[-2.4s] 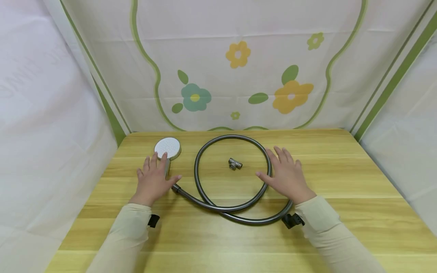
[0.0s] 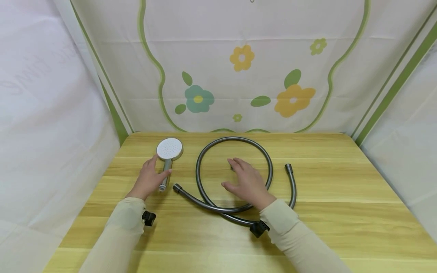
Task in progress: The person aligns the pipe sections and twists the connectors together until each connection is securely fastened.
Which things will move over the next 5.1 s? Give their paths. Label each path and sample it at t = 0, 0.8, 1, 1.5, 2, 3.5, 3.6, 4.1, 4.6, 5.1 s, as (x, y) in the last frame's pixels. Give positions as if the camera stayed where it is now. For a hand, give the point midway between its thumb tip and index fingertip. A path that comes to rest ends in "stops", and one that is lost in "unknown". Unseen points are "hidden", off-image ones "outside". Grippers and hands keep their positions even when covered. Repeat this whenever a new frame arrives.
right hand: (225, 172) (212, 177) (209, 178) (201, 180) (192, 180) (177, 185) stops

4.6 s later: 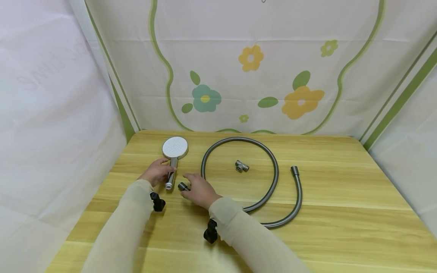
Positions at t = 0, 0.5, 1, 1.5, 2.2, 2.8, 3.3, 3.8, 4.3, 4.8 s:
chrome shower head with white face: (174, 157) (174, 157) (174, 157) (174, 157) (175, 157) (175, 157) (174, 158) (173, 153) (171, 149) (172, 146)
right hand: (180, 185) (181, 186) (181, 187) (181, 188) (182, 188) (181, 190) (182, 188) (185, 188) (189, 185) (193, 183)

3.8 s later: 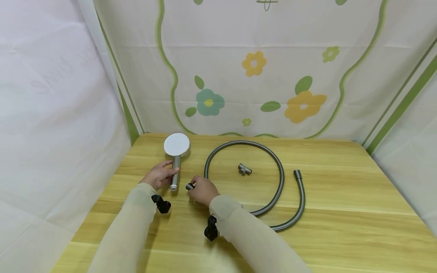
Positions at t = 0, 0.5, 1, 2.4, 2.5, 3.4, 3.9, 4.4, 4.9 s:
chrome shower head with white face: (177, 155) (175, 152) (176, 149) (184, 146) (184, 146) (185, 145) stops
left hand: (174, 166) (175, 162) (177, 160) (187, 157) (188, 157) (191, 157) (194, 156) stops
right hand: (189, 190) (193, 187) (196, 185) (205, 184) (205, 184) (209, 185) (212, 184) stops

